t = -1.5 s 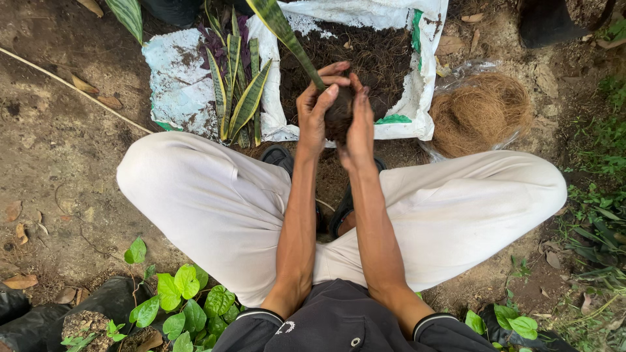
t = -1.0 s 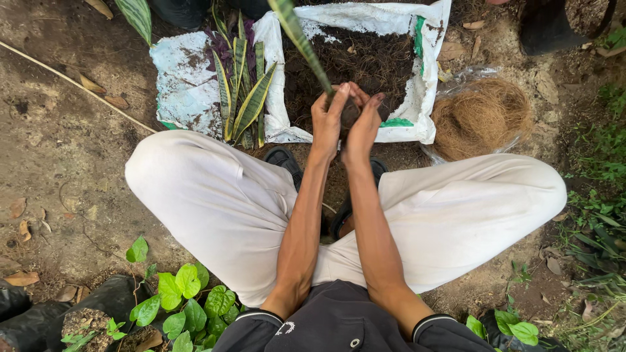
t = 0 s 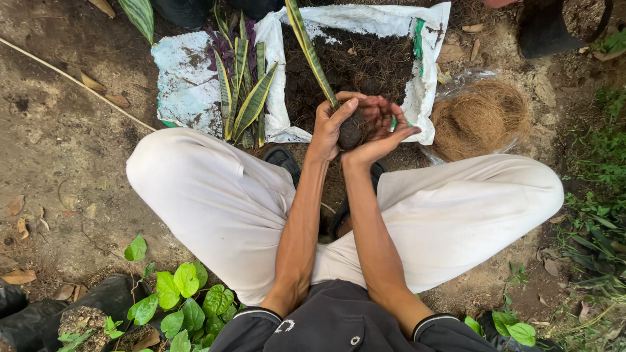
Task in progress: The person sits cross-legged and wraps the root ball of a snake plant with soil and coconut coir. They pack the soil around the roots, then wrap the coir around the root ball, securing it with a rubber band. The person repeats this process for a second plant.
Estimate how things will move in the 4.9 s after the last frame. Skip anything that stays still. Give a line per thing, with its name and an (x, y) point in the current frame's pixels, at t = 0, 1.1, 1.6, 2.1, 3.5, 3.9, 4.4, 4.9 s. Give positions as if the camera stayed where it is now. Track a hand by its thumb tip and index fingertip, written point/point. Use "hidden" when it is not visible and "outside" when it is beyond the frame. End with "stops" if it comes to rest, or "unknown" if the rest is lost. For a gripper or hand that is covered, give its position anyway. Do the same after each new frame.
snake plant with soil root ball: (337, 110) (342, 104) (288, 96) (288, 82) (318, 90) (324, 97) (302, 93) (308, 93)
left hand: (353, 104)/(362, 103) (350, 110)/(356, 100) (313, 93)/(306, 94) (290, 88)/(282, 75) (343, 102)/(329, 95) (346, 116)/(335, 103) (330, 110)/(316, 93) (323, 105)/(321, 81)
right hand: (416, 132)/(391, 109) (387, 103)/(361, 103) (375, 103)/(372, 106) (337, 128)/(356, 104) (363, 100)/(368, 95) (372, 95)/(375, 91) (374, 92)/(382, 88) (334, 116)/(336, 100)

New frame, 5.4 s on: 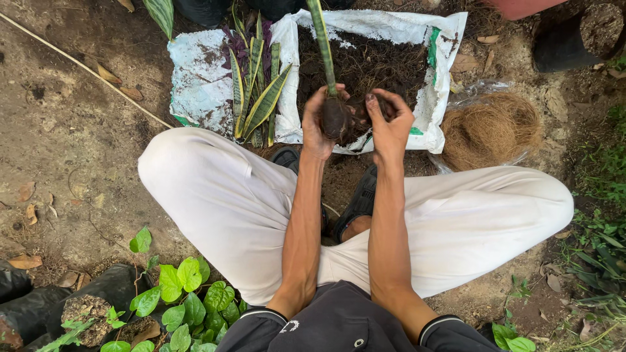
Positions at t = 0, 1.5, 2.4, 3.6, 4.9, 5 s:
snake plant with soil root ball: (334, 100) (328, 94) (344, 105) (335, 106) (303, 106) (304, 106)
left hand: (315, 94)/(339, 86) (328, 92)/(338, 92) (359, 103)/(361, 107) (346, 94)/(351, 106) (302, 93)/(304, 93) (300, 91)/(302, 91)
right hand: (368, 99)/(372, 93) (327, 116)/(350, 85) (393, 118)/(390, 93) (400, 115)/(374, 101) (339, 121)/(338, 104) (339, 110)/(344, 102)

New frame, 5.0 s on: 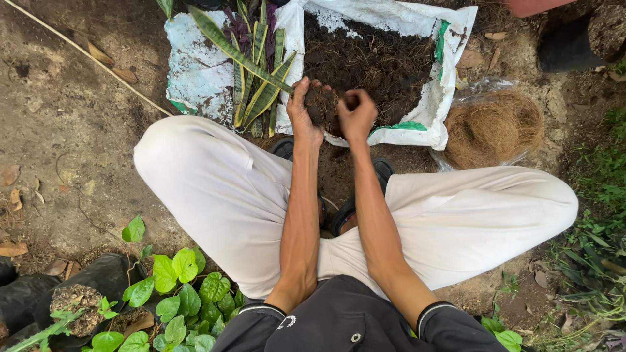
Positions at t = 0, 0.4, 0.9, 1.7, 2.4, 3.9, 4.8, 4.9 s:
snake plant with soil root ball: (308, 97) (301, 95) (307, 96) (316, 97) (328, 88) (352, 95) (350, 91) (351, 89)
left hand: (305, 81)/(307, 81) (299, 81)/(300, 81) (312, 85)/(312, 85) (322, 91)/(320, 91) (332, 78)/(340, 83) (342, 83)/(361, 99) (343, 72)/(361, 87) (333, 78)/(362, 86)
right hand: (342, 102)/(348, 94) (331, 115)/(331, 100) (334, 103)/(337, 99) (339, 119)/(344, 111) (347, 118)/(353, 94) (356, 132)/(371, 115) (363, 130)/(369, 109) (362, 128)/(369, 107)

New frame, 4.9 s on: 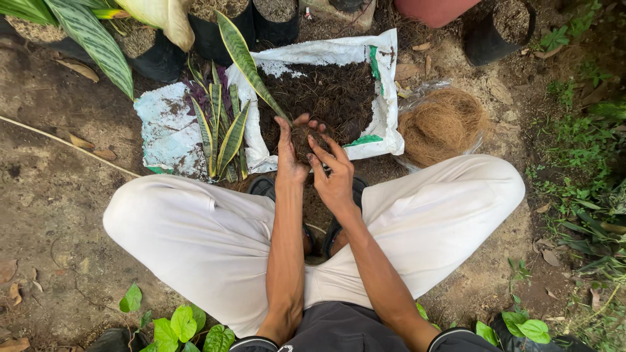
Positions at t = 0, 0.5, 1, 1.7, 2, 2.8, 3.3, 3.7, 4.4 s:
snake plant with soil root ball: (293, 127) (284, 140) (284, 139) (285, 144) (304, 142) (304, 132) (310, 137) (297, 139) (282, 137)
left hand: (276, 122)/(304, 122) (272, 123)/(285, 134) (270, 128)/(294, 131) (288, 124)/(295, 136) (308, 126)/(318, 141) (302, 127)/(308, 120) (319, 129)/(327, 135) (310, 135)/(313, 137) (284, 130)/(290, 131)
right hand: (312, 158)/(312, 138) (309, 156)/(315, 138) (316, 151)/(318, 135) (315, 149)/(324, 135) (333, 134)/(338, 117) (325, 139)/(323, 137) (329, 140)/(330, 136) (329, 140)/(326, 132) (303, 156)/(310, 143)

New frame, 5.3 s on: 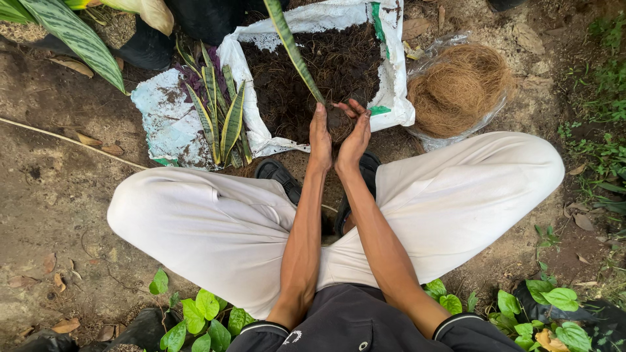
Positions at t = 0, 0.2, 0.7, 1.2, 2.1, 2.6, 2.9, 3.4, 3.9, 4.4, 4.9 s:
snake plant with soil root ball: (328, 110) (335, 108) (353, 103) (366, 104) (365, 133) (317, 121) (334, 124) (335, 125) (326, 125) (348, 122) (384, 123)
clump of brown coconut coir: (455, 91) (455, 91) (455, 91) (455, 91) (407, 128) (379, 141) (368, 152) (360, 147) (341, 141) (351, 142) (353, 156)
left hand: (317, 107)/(335, 106) (329, 105)/(345, 108) (339, 97)/(364, 103) (358, 94)/(376, 107) (362, 127)/(381, 136) (308, 114)/(331, 116) (330, 120)/(348, 125) (334, 123)/(343, 129) (315, 125)/(332, 127) (326, 132)/(346, 125) (305, 120)/(333, 114)
right hand: (366, 114)/(350, 102) (374, 115)/(356, 102) (406, 123)/(384, 102) (432, 108)/(460, 72) (413, 130)/(431, 116) (402, 141)/(413, 123) (389, 126)/(381, 118) (363, 143)/(372, 128) (349, 150)/(353, 130) (349, 147)/(363, 119) (390, 130)/(387, 116)

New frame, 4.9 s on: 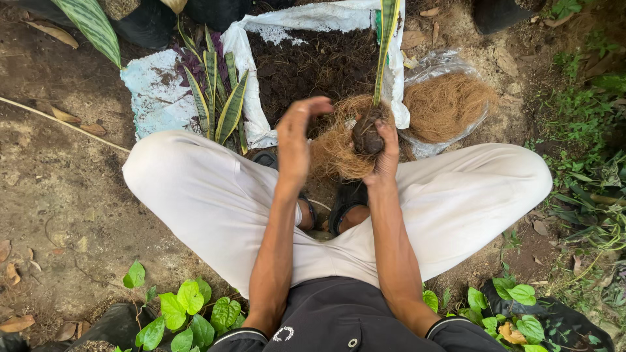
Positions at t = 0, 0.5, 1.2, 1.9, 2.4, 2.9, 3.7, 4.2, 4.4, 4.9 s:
snake plant with soil root ball: (374, 115) (375, 116) (332, 117) (327, 125) (310, 117) (309, 119) (336, 119) (275, 102) (261, 105) (286, 105)
clump of brown coconut coir: (342, 145) (345, 150) (336, 163) (332, 171) (331, 162) (330, 153) (337, 154) (317, 140) (320, 143) (338, 146)
left hand: (303, 102)/(329, 99) (322, 114)/(343, 109) (324, 109)/(352, 118) (338, 124)/(346, 112) (315, 111)/(319, 106) (326, 116)/(321, 111) (364, 153)/(348, 114) (301, 113)/(291, 94) (291, 107)/(272, 92) (308, 128)/(304, 93)
right hand: (380, 122)/(377, 109) (389, 126)/(376, 113) (356, 131)/(349, 124) (349, 124)/(351, 126) (362, 155)/(348, 133) (334, 145)/(337, 139) (357, 137)/(367, 111) (344, 140)/(339, 128) (354, 153)/(348, 128) (385, 135)/(391, 120)

